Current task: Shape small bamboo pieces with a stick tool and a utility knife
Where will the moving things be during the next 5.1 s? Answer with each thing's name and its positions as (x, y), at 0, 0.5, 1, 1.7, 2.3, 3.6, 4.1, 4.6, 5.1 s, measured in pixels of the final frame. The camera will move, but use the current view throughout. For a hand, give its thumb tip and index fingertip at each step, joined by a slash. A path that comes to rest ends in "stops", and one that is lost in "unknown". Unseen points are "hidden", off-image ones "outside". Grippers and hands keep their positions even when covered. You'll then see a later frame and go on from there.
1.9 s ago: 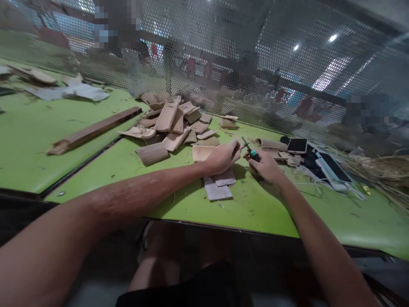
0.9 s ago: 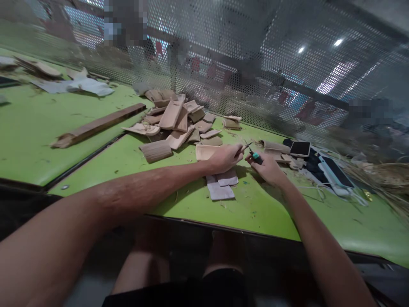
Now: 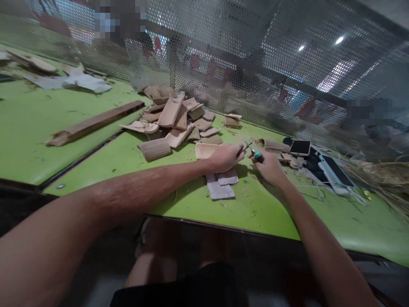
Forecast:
teal-handled utility knife: (256, 154) (259, 152) (259, 152) (271, 149) (258, 155) (260, 150) (260, 149) (260, 150) (270, 147)
right hand: (252, 160)/(250, 161) (256, 159)/(254, 158) (258, 158)/(255, 156) (266, 153)/(263, 151) (254, 161)/(251, 160) (258, 155)/(257, 152) (258, 155)/(258, 152) (259, 156)/(259, 152) (266, 151)/(268, 151)

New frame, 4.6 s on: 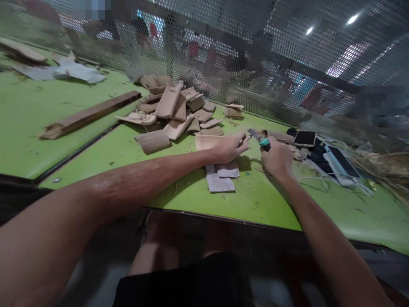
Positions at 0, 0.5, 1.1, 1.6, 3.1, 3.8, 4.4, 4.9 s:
teal-handled utility knife: (263, 142) (274, 138) (258, 145) (260, 145) (261, 144) (269, 140) (259, 145) (267, 142)
right hand: (263, 148)/(263, 144) (270, 143)/(272, 142) (252, 150)/(254, 154) (253, 150)/(256, 154) (257, 150)/(256, 151) (263, 144)/(262, 147) (258, 151)/(255, 151) (264, 146)/(263, 146)

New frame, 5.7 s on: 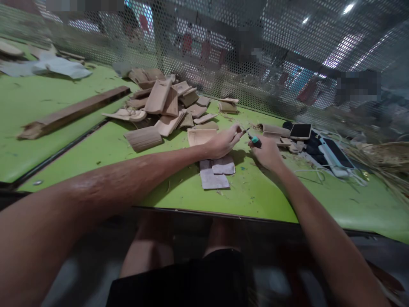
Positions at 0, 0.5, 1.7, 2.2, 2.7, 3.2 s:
teal-handled utility knife: (254, 140) (252, 138) (267, 133) (250, 139) stops
right hand: (250, 143)/(249, 146) (253, 145)/(250, 142) (261, 136)/(265, 136) (250, 145)/(248, 141) (250, 145)/(250, 142) (251, 144)/(252, 141)

